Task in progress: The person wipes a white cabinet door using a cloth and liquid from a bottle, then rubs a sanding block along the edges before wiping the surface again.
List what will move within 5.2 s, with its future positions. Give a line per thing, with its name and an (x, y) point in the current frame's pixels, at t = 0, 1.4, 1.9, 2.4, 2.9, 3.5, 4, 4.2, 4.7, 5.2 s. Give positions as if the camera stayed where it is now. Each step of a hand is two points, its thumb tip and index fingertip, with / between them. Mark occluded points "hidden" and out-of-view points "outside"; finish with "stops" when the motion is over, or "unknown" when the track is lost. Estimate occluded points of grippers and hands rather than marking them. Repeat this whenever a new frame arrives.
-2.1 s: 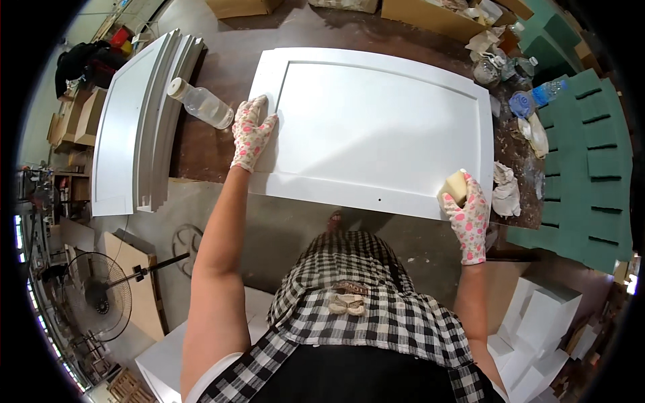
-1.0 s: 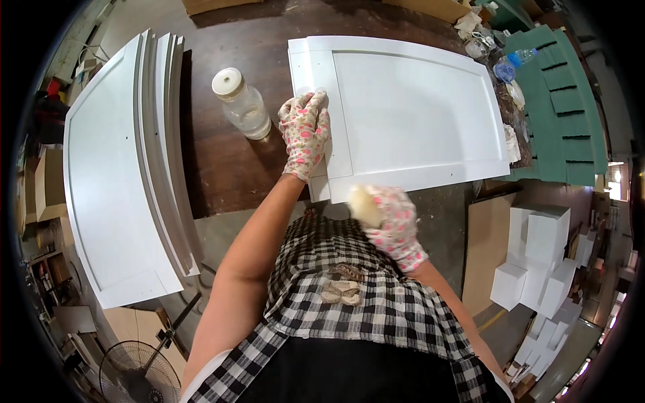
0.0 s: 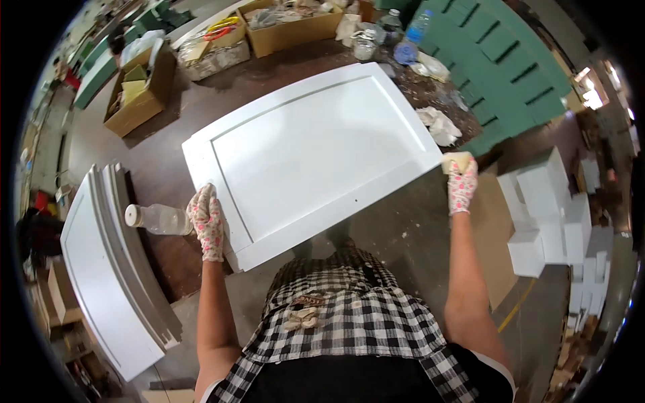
white cabinet door: (312, 156) (291, 161) (294, 166) (298, 162) (317, 159) (323, 151) stops
pale yellow sanding block: (457, 161) (395, 225) (404, 223) (428, 201) (441, 176) (404, 232) (417, 203) (414, 220) (397, 254) (445, 131)
left hand: (213, 200)/(210, 188) (213, 169)/(197, 168) (225, 190)/(202, 183) (264, 222)/(227, 214) (324, 258)/(308, 214) (329, 264)/(319, 225) (333, 263)/(324, 225) (344, 256)/(335, 219) (360, 248)/(347, 213) (358, 251)/(344, 219)
right hand: (451, 162)/(469, 156) (395, 227)/(396, 209) (404, 224)/(406, 210) (431, 200)/(433, 192) (440, 179)/(452, 168) (402, 240)/(414, 217) (413, 208)/(423, 190) (412, 228)/(422, 206) (391, 269)/(398, 242) (441, 132)/(452, 123)

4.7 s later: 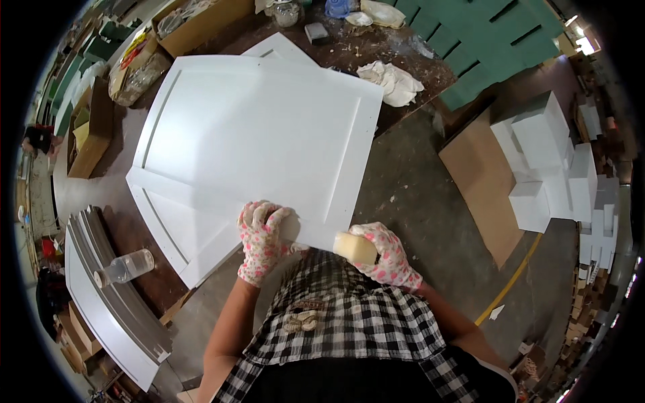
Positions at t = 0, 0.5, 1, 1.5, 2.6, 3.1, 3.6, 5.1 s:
pale yellow sanding block: (355, 247) (404, 81) (392, 96) (366, 247) (381, 236) (367, 237) (374, 211) (390, 82)
left hand: (310, 246)/(285, 210) (306, 251)/(283, 217) (306, 249)/(282, 214) (311, 246)/(286, 208) (278, 222)/(267, 193) (278, 222)/(266, 193) (273, 223)/(264, 194) (256, 210)/(254, 215)
right hand: (351, 265)/(353, 234) (398, 83)/(412, 70) (387, 102)/(399, 86) (362, 263)/(365, 235) (378, 243)/(389, 224) (365, 245)/(371, 222) (367, 221)/(378, 195) (387, 88)/(397, 66)

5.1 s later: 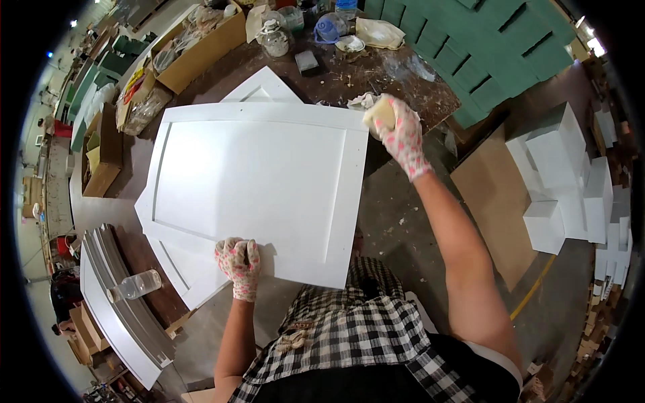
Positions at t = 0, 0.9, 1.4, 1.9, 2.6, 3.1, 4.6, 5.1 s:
pale yellow sanding block: (380, 116) (378, 138) (381, 137) (390, 137) (376, 187) (362, 267) (375, 258) (279, 265)
left hand: (251, 242)/(250, 247) (250, 251)/(247, 254) (249, 250)/(248, 255) (250, 249)/(248, 253) (247, 247)/(245, 248) (248, 236)/(247, 241) (243, 236)/(244, 231) (212, 265)/(212, 259)
right hand: (376, 122)/(387, 98) (375, 146)/(379, 120) (386, 146)/(377, 125) (384, 147)/(385, 120) (375, 197)/(374, 171) (360, 277)/(359, 259) (376, 259)/(383, 239) (291, 270)/(272, 249)

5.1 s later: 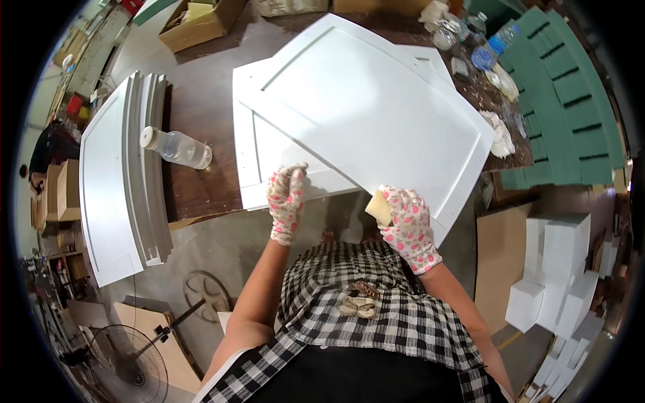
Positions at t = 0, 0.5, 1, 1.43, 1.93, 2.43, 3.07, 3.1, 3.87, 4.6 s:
white cabinet door: (378, 116) (378, 116) (378, 116) (378, 116) (384, 113) (350, 108) stops
pale yellow sanding block: (379, 208) (264, 108) (344, 167) (459, 264) (468, 223) (514, 139) (507, 84) stops
crumpled white cloth: (499, 135) (499, 135) (499, 135) (499, 135) (499, 135) (499, 135) (499, 135) (499, 135) (448, 144) (403, 188)
left hand: (298, 173)/(303, 167) (288, 226)/(292, 220) (279, 205)/(284, 200) (344, 161)/(347, 145) (344, 147)/(336, 141) (269, 125)/(255, 107) (264, 127)/(254, 110) (264, 127)/(253, 110) (280, 117)/(273, 103) (294, 109)/(286, 96)
right hand: (381, 220)/(383, 188) (272, 114)/(267, 102) (356, 177)/(343, 149) (449, 271)/(464, 249) (469, 224)/(469, 209) (514, 142)/(517, 131) (504, 86)/(520, 79) (508, 87)/(526, 81) (432, 159)/(433, 147) (404, 201)/(396, 191)

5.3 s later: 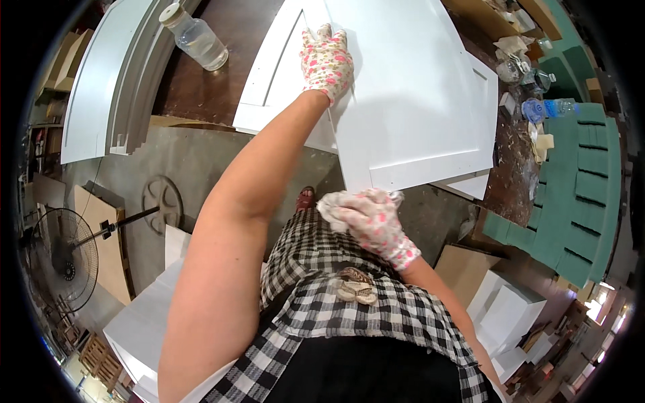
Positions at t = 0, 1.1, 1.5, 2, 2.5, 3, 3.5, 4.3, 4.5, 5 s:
white cabinet door: (401, 71) (401, 71) (401, 71) (401, 71) (401, 71) (401, 71) (401, 71) (397, 67) (389, 65) (341, 88)
crumpled white cloth: (345, 208) (474, 155) (399, 161) (486, 147) (447, 152) (378, 159) (357, 173) (484, 172) (478, 177) (458, 201)
left hand: (343, 53)/(341, 35) (318, 54)/(325, 35) (315, 49)/(321, 32) (309, 52)/(305, 30) (328, 163)/(335, 163) (321, 159)/(332, 159) (328, 162)/(337, 164) (326, 180)/(334, 170) (366, 188)/(366, 168) (311, 174)/(298, 159)
right hand: (352, 219)/(335, 210) (457, 163)/(475, 148) (388, 178)/(389, 152) (469, 149)/(477, 141) (425, 162)/(424, 140) (370, 173)/(367, 158) (350, 182)/(347, 172) (488, 151)/(488, 147) (478, 152)/(475, 146) (454, 165)/(432, 153)

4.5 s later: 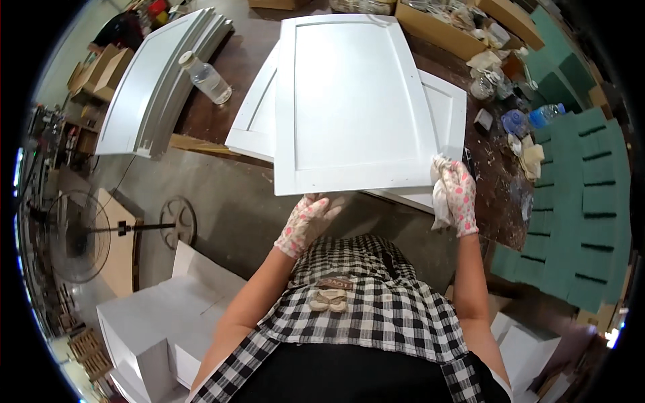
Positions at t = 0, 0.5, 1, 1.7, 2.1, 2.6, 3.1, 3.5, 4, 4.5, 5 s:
white cabinet door: (353, 99) (307, 119) (321, 143) (366, 127) (361, 117) stops
crumpled white cloth: (442, 189) (408, 202) (410, 201) (387, 230) (354, 205) (310, 153) (200, 157) (208, 179) (339, 147) (371, 103) (344, 124)
left hand: (324, 200)/(329, 185) (273, 182)/(268, 173) (241, 231)/(239, 214) (262, 116)/(272, 116) (247, 87)/(246, 75) (296, 130)/(306, 114) (164, 157)/(171, 150) (170, 126)/(180, 124) (317, 146)/(323, 135) (277, 120)/(287, 110) (216, 110)/(198, 98)
right hand: (444, 168)/(442, 164) (407, 176)/(387, 168) (404, 174)/(385, 169) (390, 220)/(383, 212) (360, 192)/(350, 183) (320, 142)/(319, 129) (323, 152)/(313, 148) (298, 167)/(285, 142) (335, 140)/(326, 122) (367, 99)/(371, 80) (337, 129)/(342, 113)

